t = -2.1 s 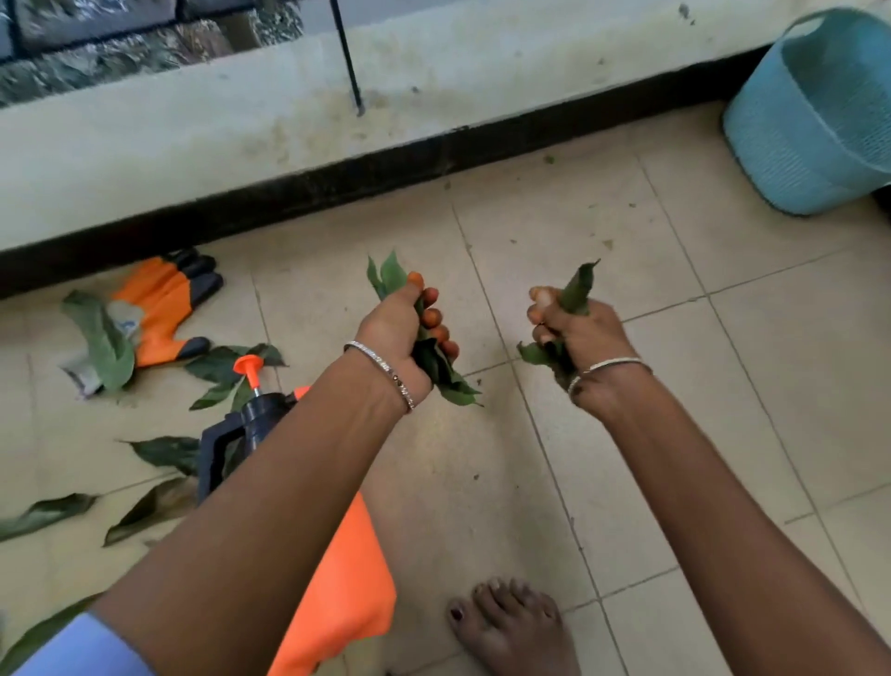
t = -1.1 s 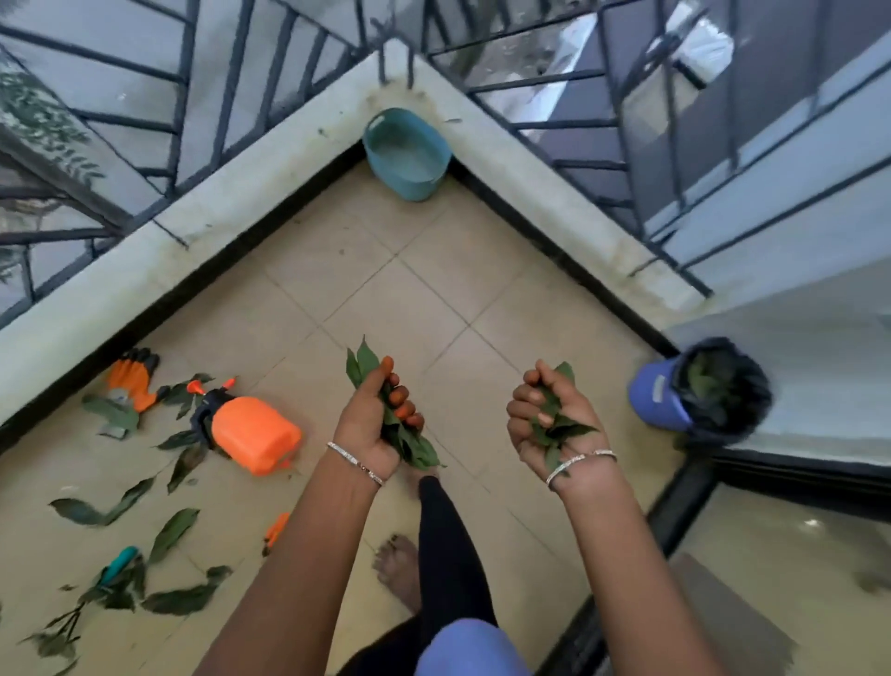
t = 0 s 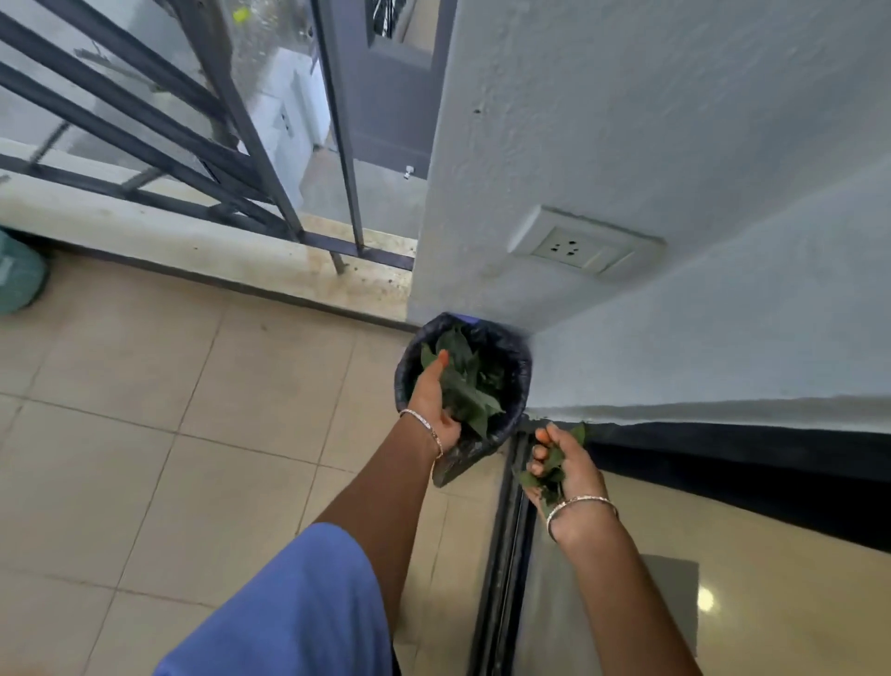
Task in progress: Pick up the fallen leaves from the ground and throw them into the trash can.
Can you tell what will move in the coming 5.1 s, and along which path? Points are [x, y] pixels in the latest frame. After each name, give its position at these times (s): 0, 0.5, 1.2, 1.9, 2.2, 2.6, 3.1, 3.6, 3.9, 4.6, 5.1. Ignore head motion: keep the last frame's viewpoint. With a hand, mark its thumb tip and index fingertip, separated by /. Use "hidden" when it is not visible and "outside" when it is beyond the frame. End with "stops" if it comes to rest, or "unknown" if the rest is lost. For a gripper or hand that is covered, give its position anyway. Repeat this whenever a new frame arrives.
bunch of crumpled green leaves: [553, 467] [493, 405] hidden hidden hidden hidden hidden hidden hidden hidden hidden
left hand: [451, 346]/[471, 371] [399, 406]/[408, 411] [237, 523]/[264, 511] unknown
right hand: [544, 425]/[540, 438] [492, 385]/[501, 400] [455, 493]/[447, 480] unknown

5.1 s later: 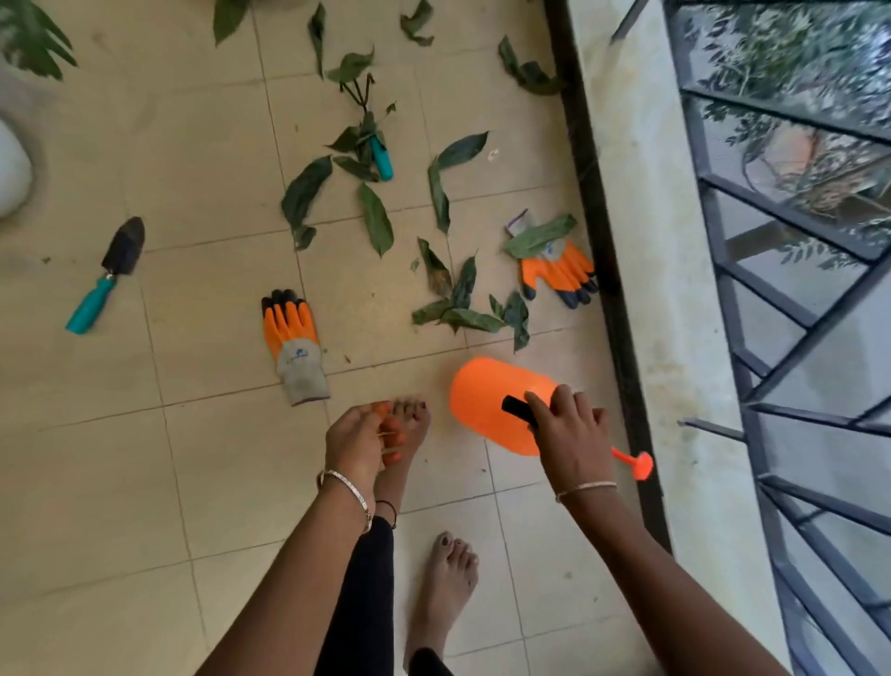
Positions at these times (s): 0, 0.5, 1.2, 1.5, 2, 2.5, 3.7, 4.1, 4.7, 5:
orange spray bottle: [512, 408] [606, 432] [588, 415] stops
orange and grey gardening glove: [294, 346] [294, 346] [294, 346] [294, 346] [294, 340] [210, 362] stops
left hand: [386, 411]/[395, 409] [434, 459]/[441, 453] [322, 403]/[326, 401] [287, 377]/[281, 374] [266, 353]/[264, 354] [228, 370]/[222, 371] unknown
right hand: [547, 435]/[543, 405] [616, 454]/[609, 444] [448, 413]/[445, 404] [365, 366]/[364, 361] [346, 361]/[348, 355] [343, 361]/[352, 352] [355, 342]/[358, 341] [305, 379]/[306, 374] [325, 353]/[327, 348] [351, 348]/[349, 344]

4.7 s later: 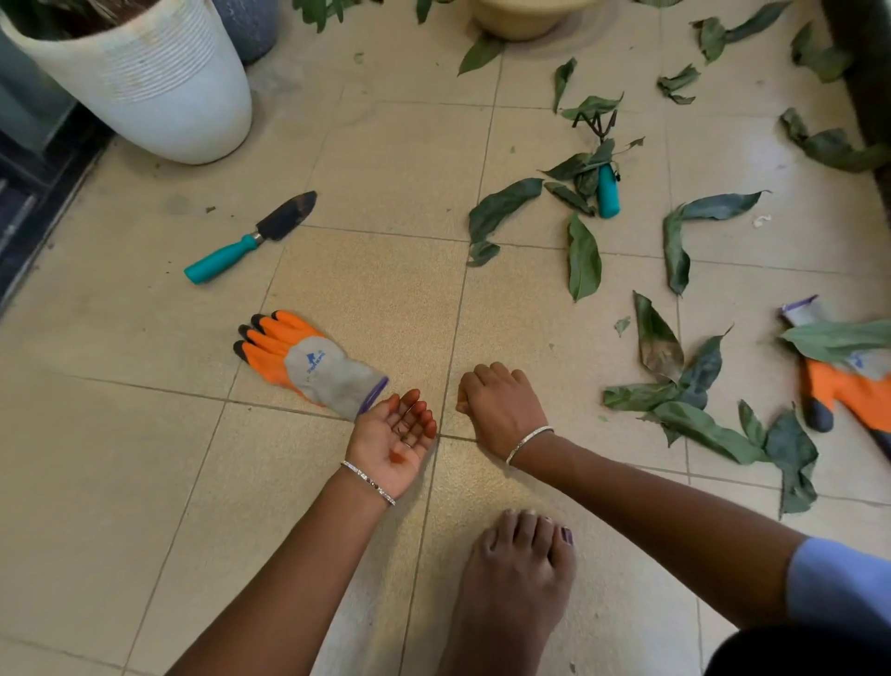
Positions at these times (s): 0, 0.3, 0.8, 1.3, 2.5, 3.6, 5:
bunch of green and brown leaves: [659, 357] [659, 357] [659, 357] [658, 346] [513, 396] [550, 415] [544, 422]
left hand: [408, 419]/[425, 418] [430, 398]/[448, 398] [547, 493]/[540, 508] [587, 359]/[609, 365] [531, 347]/[536, 362] [571, 362]/[585, 382] [540, 489]/[549, 517]
right hand: [461, 402]/[465, 396] [503, 407]/[501, 401] [554, 407]/[558, 402] [680, 355]/[703, 341] [626, 345]/[614, 340] [665, 384]/[668, 384] [588, 412]/[583, 398]

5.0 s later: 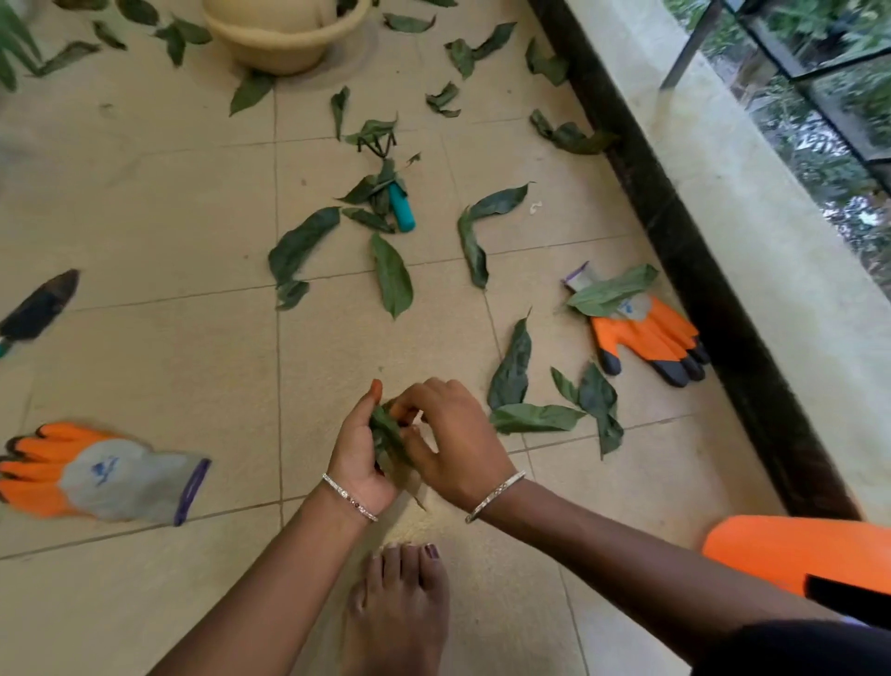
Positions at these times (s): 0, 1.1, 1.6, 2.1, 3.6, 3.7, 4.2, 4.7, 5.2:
bunch of green and brown leaves: [394, 446] [439, 443] [440, 445] [436, 442] [398, 438] [401, 435] [408, 431] [407, 412] [392, 389]
bunch of dark green leaves: [599, 404] [599, 404] [610, 438] [622, 474] [570, 389] [596, 384] [529, 386] [607, 287] [605, 274]
left hand: [398, 517]/[414, 542] [434, 384]/[442, 403] [448, 381]/[462, 396] [437, 372]/[450, 396] [410, 374]/[419, 388] [412, 372]/[422, 385] [419, 367]/[428, 380] [418, 349]/[426, 362] [395, 331]/[403, 340]
right hand: [405, 431]/[397, 419] [530, 395]/[524, 391] [583, 383]/[582, 383] [637, 398]/[635, 407] [586, 357]/[576, 341] [609, 366]/[605, 341] [524, 390]/[537, 388] [572, 311]/[605, 286] [637, 230]/[619, 264]

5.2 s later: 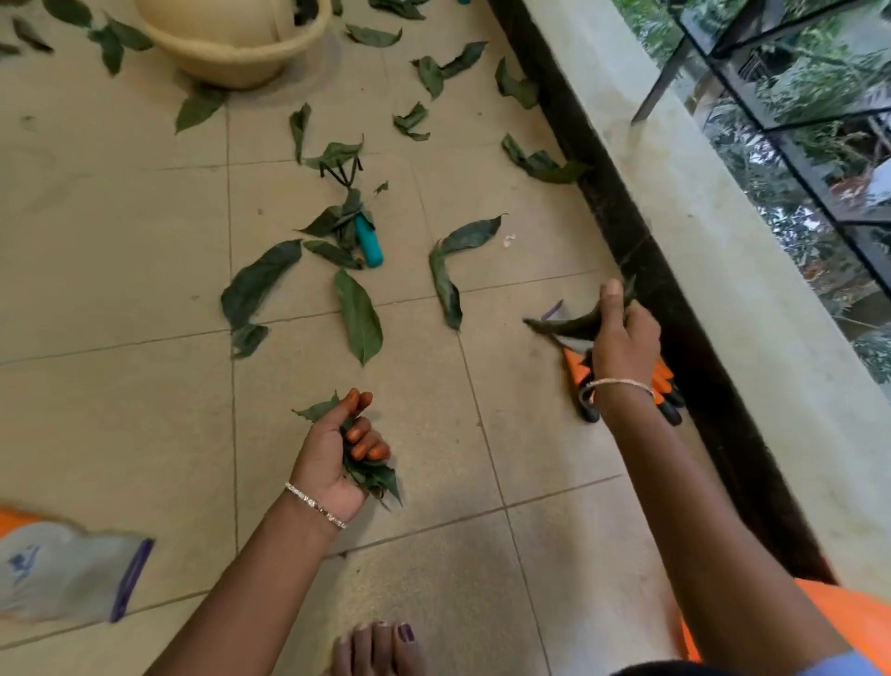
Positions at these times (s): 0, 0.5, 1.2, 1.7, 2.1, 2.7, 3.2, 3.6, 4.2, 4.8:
bunch of green and brown leaves: [359, 454] [240, 394] hidden hidden hidden hidden hidden hidden hidden hidden
bunch of dark green leaves: [582, 322] [455, 346] hidden hidden hidden hidden hidden hidden hidden hidden
left hand: [361, 390]/[371, 402] [191, 299]/[209, 321] unknown
right hand: [614, 283]/[596, 316] [450, 262]/[462, 285] unknown

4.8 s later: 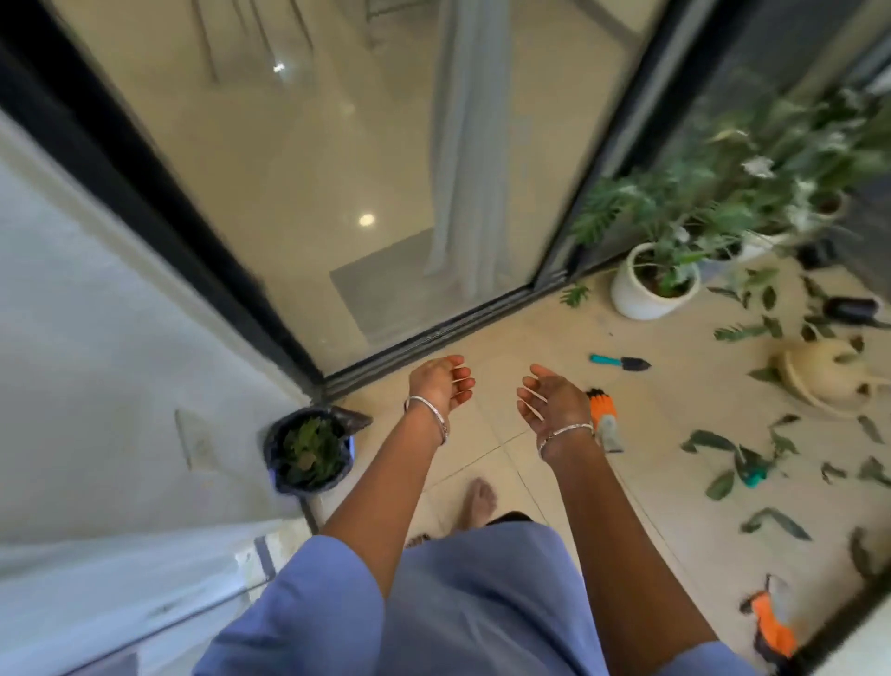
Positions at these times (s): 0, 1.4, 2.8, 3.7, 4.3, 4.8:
small bunch of long green leaves: [773, 523] [773, 523] [786, 526] [739, 456] [715, 447] [705, 442]
broad green leaf: [720, 485] [720, 485] [720, 485] [720, 485] [717, 492] [729, 460]
left hand: [451, 370]/[465, 363] outside [774, 491]/[774, 495] [759, 462]/[758, 469] [728, 440]/[730, 448] [730, 437]/[720, 444]
right hand: [542, 386]/[529, 371] outside [758, 523]/[765, 525] [787, 536]/[787, 538] [749, 471]/[747, 471] [733, 464]/[741, 467]

